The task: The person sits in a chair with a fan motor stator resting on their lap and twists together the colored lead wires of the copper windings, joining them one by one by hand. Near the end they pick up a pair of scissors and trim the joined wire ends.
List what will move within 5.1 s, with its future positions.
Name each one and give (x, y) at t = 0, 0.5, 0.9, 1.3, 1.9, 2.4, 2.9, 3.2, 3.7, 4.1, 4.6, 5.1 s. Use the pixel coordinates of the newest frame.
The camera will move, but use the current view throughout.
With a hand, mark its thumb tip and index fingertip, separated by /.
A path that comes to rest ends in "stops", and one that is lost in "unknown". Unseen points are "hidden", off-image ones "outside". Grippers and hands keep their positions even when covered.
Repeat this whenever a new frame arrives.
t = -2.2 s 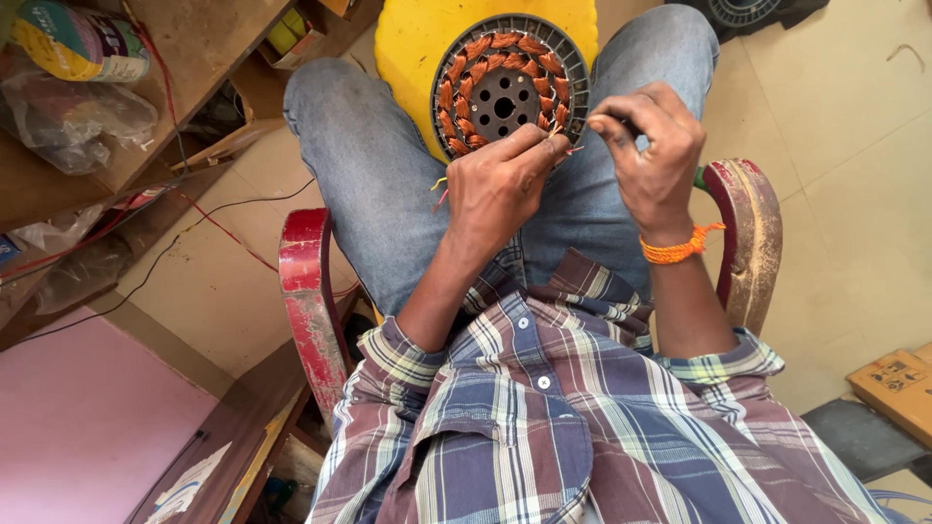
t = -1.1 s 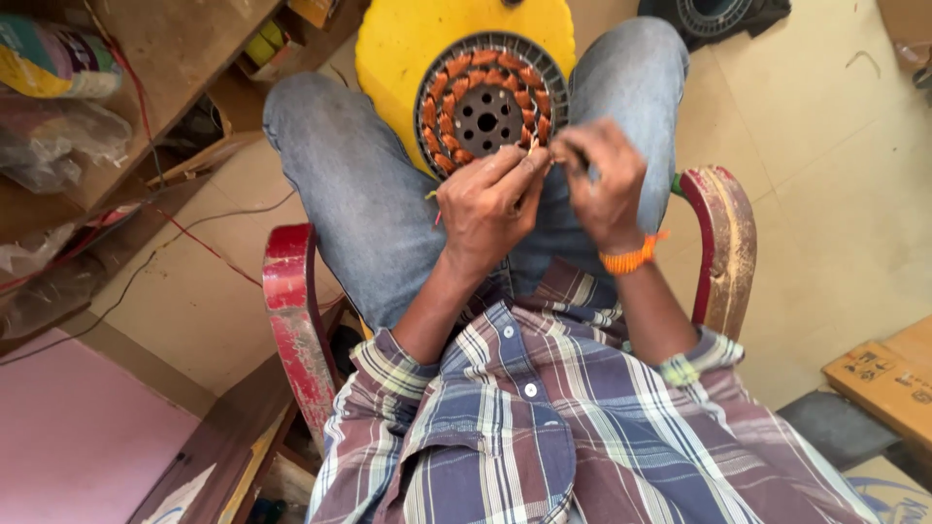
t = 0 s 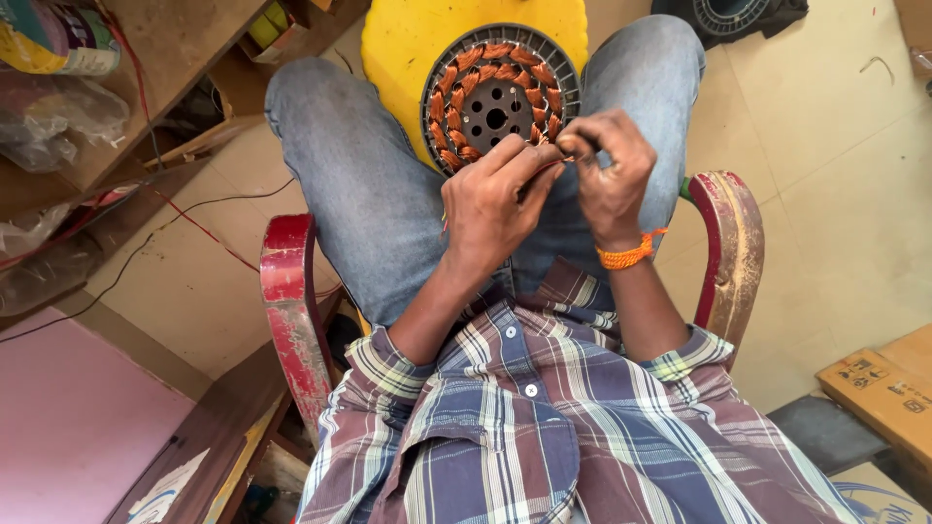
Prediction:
left hand: (560, 166)/(556, 150) (564, 171)/(563, 154) (561, 175)/(558, 160) (559, 170)/(557, 153) (562, 173)/(560, 156) (562, 183)/(560, 169) (558, 178)/(555, 163) (555, 179)/(553, 162) (554, 178)/(551, 164) (552, 185)/(548, 170) (548, 187)/(542, 174) (539, 195)/(540, 179)
right hand: (561, 134)/(573, 132) (573, 148)/(583, 141) (575, 153)/(584, 146) (570, 151)/(581, 145) (576, 163)/(590, 159) (577, 165)/(586, 160) (573, 171)/(581, 166) (564, 171)/(575, 166) (567, 167)/(577, 163) (566, 163)/(576, 161) (561, 184)/(572, 175) (561, 187)/(551, 182)

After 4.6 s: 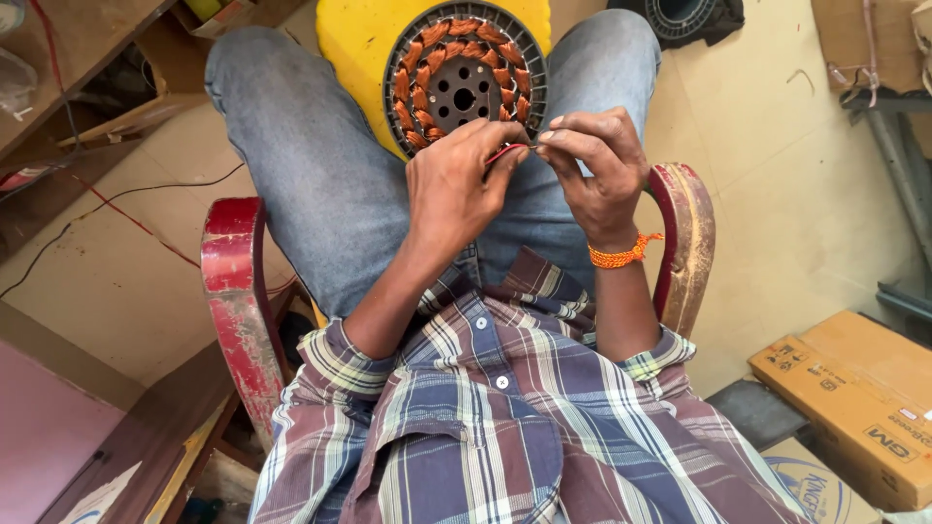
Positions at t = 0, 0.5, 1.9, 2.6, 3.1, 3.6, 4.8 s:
fan motor stator with copper windings: (465, 84) (465, 84) (465, 84) (449, 47) (422, 55) stops
red lead wire: (504, 151) (506, 155) (486, 139) (470, 107) (470, 107) (460, 87) (419, 79)
yellow lead wire: hidden hidden hidden (349, 70) (349, 80) (441, 149) (486, 143)
left hand: (526, 149)/(521, 134) (517, 157)/(519, 138) (473, 123)/(491, 94) (332, 48)/outside (336, 61)/(342, 44) (431, 153)/(442, 129) (496, 141)/(493, 96)
right hand: (539, 148)/(553, 137) (539, 152)/(528, 147) (595, 96)/(571, 85) outside (608, 49)/(591, 62) (496, 89)/(492, 59) (511, 172)/(511, 157)

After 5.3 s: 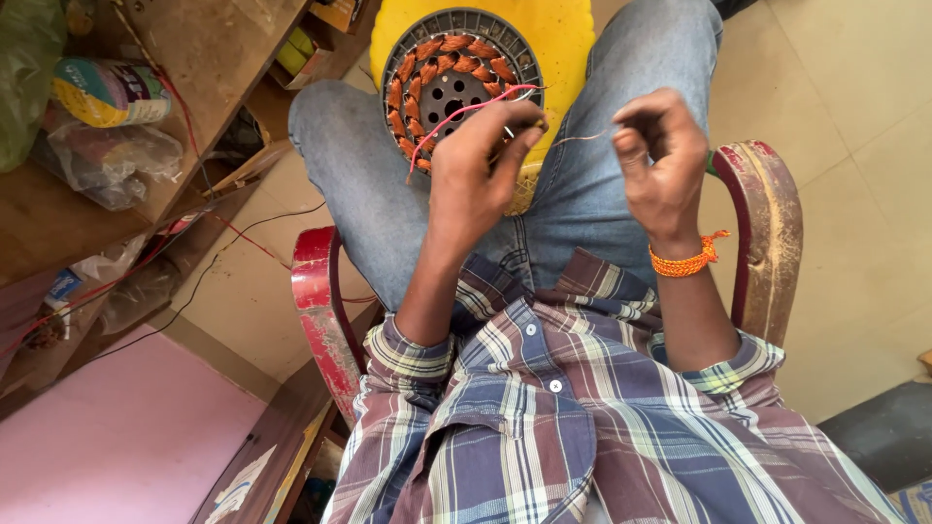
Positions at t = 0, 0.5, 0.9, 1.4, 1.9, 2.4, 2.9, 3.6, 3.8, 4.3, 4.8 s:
yellow lead wire: (522, 168) (527, 164) (544, 179) (526, 165) (528, 165) (526, 157) (519, 154) (486, 145) (470, 148) (480, 161) (408, 210)
left hand: (532, 131)/(531, 115) (514, 163)/(512, 149) (538, 188)/(542, 162) (517, 172)/(524, 164) (522, 172)/(522, 162) (523, 165)/(520, 153) (519, 160)/(514, 152) (486, 151)/(486, 132) (473, 148)/(475, 139) (487, 152)/(481, 146) (519, 136)/(523, 125)
right hand: (615, 124)/(624, 122) (579, 177)/(585, 135) (548, 178)/(563, 163) (524, 190)/(541, 168) (562, 169)/(553, 146) (562, 163)/(549, 141) (548, 169)/(544, 141) (551, 146)/(561, 131) (558, 147)/(561, 130) (528, 157)/(530, 136) (558, 163)/(561, 144)

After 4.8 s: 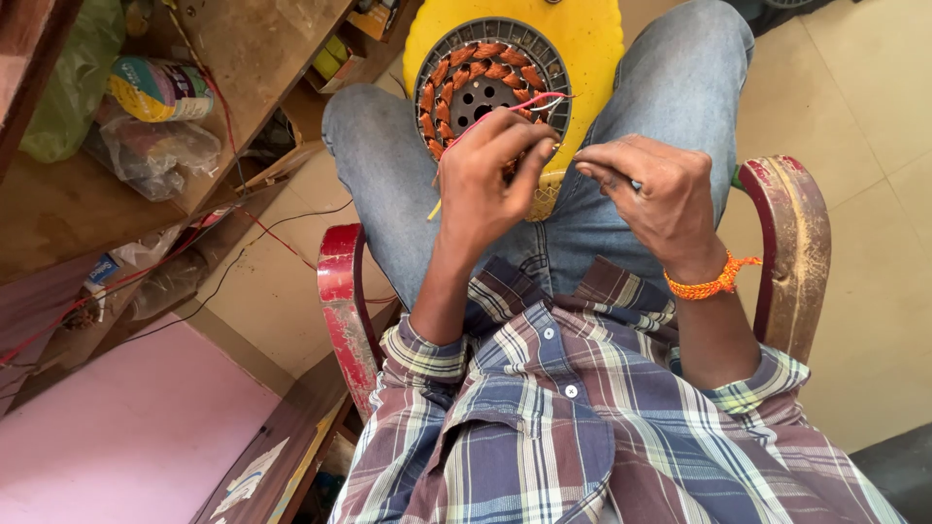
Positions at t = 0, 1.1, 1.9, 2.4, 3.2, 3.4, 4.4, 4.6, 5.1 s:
yellow lead wire: (435, 208) (555, 132) (540, 146) (510, 148) (505, 179) (504, 168) (500, 177) (504, 175) (418, 249)
left hand: (545, 142)/(549, 131) (559, 140)/(560, 121) (561, 147)/(554, 134) (532, 145)/(523, 138) (514, 180)/(506, 169) (512, 167)/(500, 159) (509, 177)/(497, 167) (504, 174)/(493, 163) (514, 175)/(498, 160)
right hand: (581, 169)/(585, 151) (604, 114)/(613, 112) (591, 109)/(596, 110) (543, 163)/(549, 160) (532, 151)/(543, 150) (530, 182)/(534, 181) (530, 158)/(533, 155) (522, 175)/(521, 169) (529, 164)/(538, 158)

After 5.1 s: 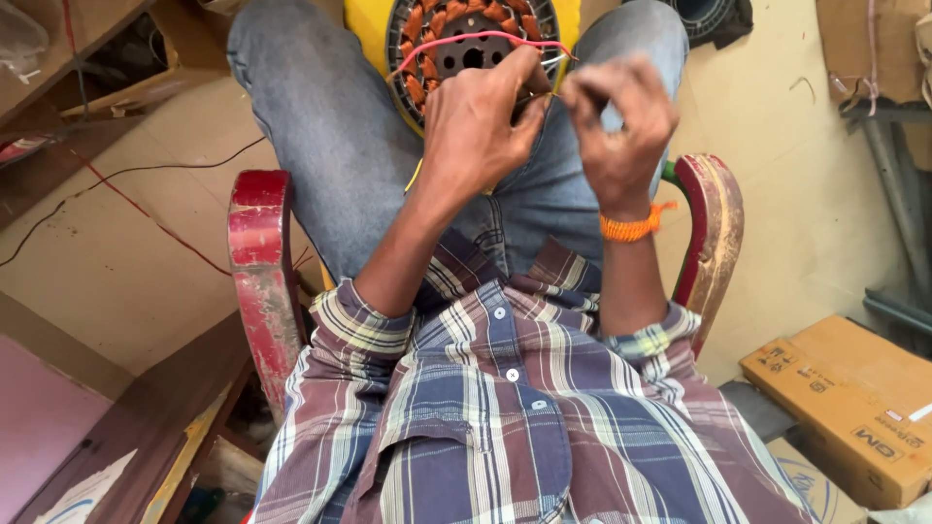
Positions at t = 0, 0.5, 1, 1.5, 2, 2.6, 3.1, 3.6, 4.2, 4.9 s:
yellow lead wire: (417, 173) (545, 90) (555, 71) (538, 71) (540, 81) (538, 85) (547, 81) (540, 60) (565, 44) (568, 36)
left hand: (543, 99)/(531, 78) (557, 91)/(550, 73) (569, 73)/(563, 56) (564, 65)/(558, 42) (562, 70)/(557, 49) (560, 78)/(555, 55) (568, 74)/(561, 52) (563, 51)/(553, 30) (587, 32)/(576, 6) (591, 18)/outside
right hand: (558, 90)/(570, 84) (561, 69)/(574, 65) (577, 54)/(589, 46) (569, 65)/(581, 51) (572, 64)/(581, 52) (570, 73)/(578, 62) (577, 50)/(590, 40) (576, 99)/(587, 57) (591, 70)/(600, 32) (602, 76)/(600, 21)

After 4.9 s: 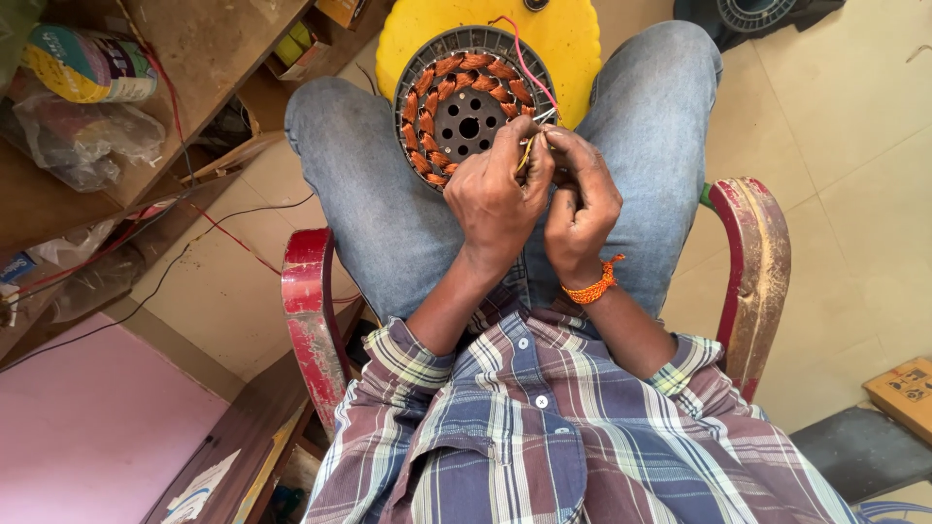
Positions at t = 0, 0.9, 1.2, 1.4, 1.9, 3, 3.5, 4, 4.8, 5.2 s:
yellow lead wire: (526, 151) (500, 162) (485, 158) (468, 169) (448, 199) (449, 229) (428, 252) (450, 247) (448, 232) (448, 232)
left hand: (543, 137)/(528, 117) (534, 152)/(525, 136) (521, 152)/(519, 143) (517, 155)/(513, 144) (508, 168)/(504, 159) (508, 181)/(505, 171) (501, 193)/(495, 184) (508, 189)/(504, 181) (454, 176)/(469, 145) (352, 130)/(367, 90)
right hand: (569, 177)/(555, 135) (564, 142)/(562, 141) (549, 130)/(555, 123) (538, 156)/(558, 141) (520, 169)/(532, 163) (515, 184)/(529, 180) (519, 208)/(538, 182) (517, 196)/(527, 192) (555, 164)/(543, 159) (542, 152)/(533, 120)

